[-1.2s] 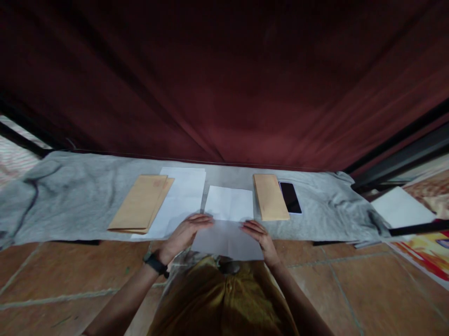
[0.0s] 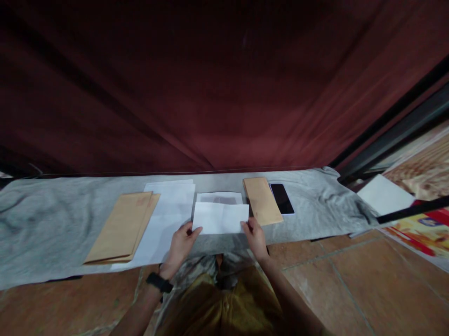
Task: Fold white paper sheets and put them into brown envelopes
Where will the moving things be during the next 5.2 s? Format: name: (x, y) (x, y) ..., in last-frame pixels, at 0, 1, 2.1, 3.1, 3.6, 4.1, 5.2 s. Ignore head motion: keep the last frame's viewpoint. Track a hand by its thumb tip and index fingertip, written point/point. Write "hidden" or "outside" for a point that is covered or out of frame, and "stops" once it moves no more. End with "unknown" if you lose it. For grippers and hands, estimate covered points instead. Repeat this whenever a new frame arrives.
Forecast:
white paper sheet: (220, 215) (216, 226) (216, 207) stops
left hand: (200, 227)/(199, 230) (190, 240)/(207, 230) (195, 213)/(192, 215) (197, 211)/(193, 213) (217, 219)/(217, 205) (214, 224)/(218, 209) (222, 207)/(217, 196)
right hand: (243, 223)/(244, 225) (240, 234)/(229, 226) (237, 209)/(240, 211) (237, 206)/(241, 208) (237, 206)/(240, 205) (215, 215)/(214, 205) (226, 215)/(230, 202)

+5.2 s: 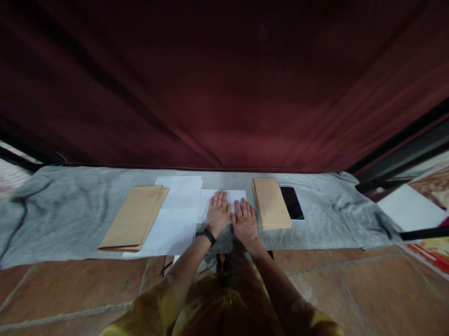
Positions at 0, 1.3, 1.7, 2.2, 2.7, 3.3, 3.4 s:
left hand: (228, 206)/(224, 194) (218, 221)/(218, 208) (222, 220)/(219, 207) (223, 220)/(219, 206) (222, 220)/(219, 207) (227, 208)/(222, 196) (225, 211)/(218, 199)
right hand: (233, 214)/(237, 202) (218, 209)/(220, 199) (232, 208)/(236, 197) (236, 211)/(243, 200) (227, 214)/(227, 202) (232, 215)/(235, 203) (232, 215)/(235, 202)

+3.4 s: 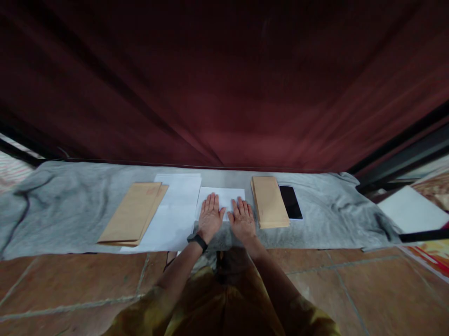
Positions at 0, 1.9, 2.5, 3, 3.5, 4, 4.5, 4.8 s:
white paper sheet: (222, 203) (230, 209) (229, 209) (229, 213) (229, 213) (229, 211) (228, 215) (227, 215)
left hand: (223, 209)/(217, 196) (223, 240)/(228, 224) (215, 240)/(226, 229) (215, 240)/(227, 227) (215, 240)/(227, 228) (208, 235)/(222, 222) (207, 237)/(219, 229) (208, 234)/(214, 230)
right hand: (230, 213)/(233, 200) (245, 217)/(245, 219) (223, 224)/(217, 218) (216, 205)/(211, 197) (218, 202)/(215, 192) (237, 241)/(231, 229) (246, 236)/(237, 230) (243, 233)/(236, 229)

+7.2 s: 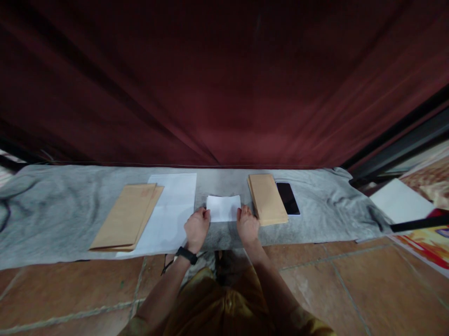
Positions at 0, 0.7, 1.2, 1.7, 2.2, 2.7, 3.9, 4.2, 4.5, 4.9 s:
left hand: (207, 212)/(206, 215) (207, 211)/(204, 213) (208, 211)/(204, 212) (215, 215)/(214, 209) (228, 228)/(228, 212) (220, 227)/(224, 214) (223, 223)/(224, 210) (220, 221)/(224, 212) (224, 220)/(226, 210) (226, 219)/(228, 208)
right hand: (241, 211)/(242, 212) (241, 210)/(242, 212) (241, 210)/(242, 212) (241, 210)/(242, 212) (242, 210)/(243, 208) (220, 214)/(222, 203) (230, 213)/(232, 201) (232, 213)/(234, 201) (237, 216)/(242, 204) (240, 218)/(241, 207)

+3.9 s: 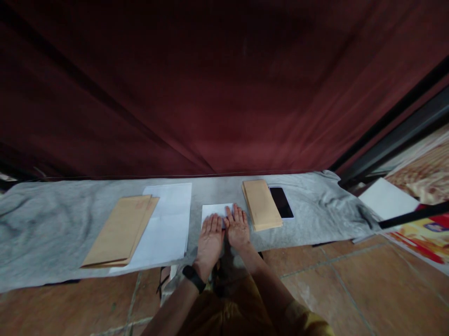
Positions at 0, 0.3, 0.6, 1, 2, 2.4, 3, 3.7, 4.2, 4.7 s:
left hand: (220, 231)/(220, 217) (216, 229)/(220, 220) (220, 228)/(222, 217) (222, 227)/(224, 216) (211, 219)/(210, 218) (205, 225)/(203, 222) (204, 230)/(199, 224) (230, 241)/(222, 223) (222, 248)/(210, 228) (223, 242)/(224, 224)
right hand: (226, 221)/(227, 208) (228, 220)/(230, 208) (233, 222)/(237, 210) (236, 225)/(237, 214) (232, 224)/(231, 220) (235, 223)/(235, 215) (220, 229)/(222, 216) (227, 230)/(227, 216) stops

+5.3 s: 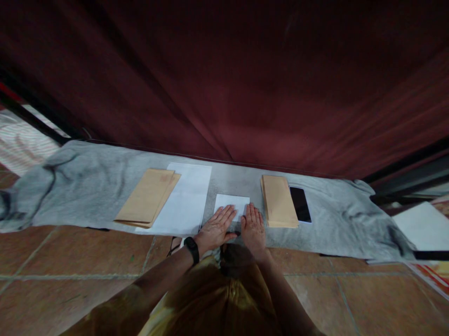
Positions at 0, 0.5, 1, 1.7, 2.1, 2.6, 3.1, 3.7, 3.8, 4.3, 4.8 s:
left hand: (236, 237)/(237, 214) (235, 235)/(235, 214) (235, 232)/(236, 213) (237, 214)/(235, 200) (233, 212)/(227, 197) (229, 210)/(222, 196) (229, 211)/(222, 197) (232, 215)/(222, 199) (231, 216)/(224, 200) (229, 234)/(229, 218) (220, 211)/(220, 204)
right hand: (245, 219)/(248, 206) (234, 211)/(234, 201) (240, 213)/(245, 201) (242, 214)/(245, 201) (240, 214)/(245, 201) (245, 216)/(252, 204) (235, 227)/(239, 212) (244, 234)/(249, 218) (245, 234)/(249, 218) (239, 236)/(242, 221) (243, 229)/(241, 219)

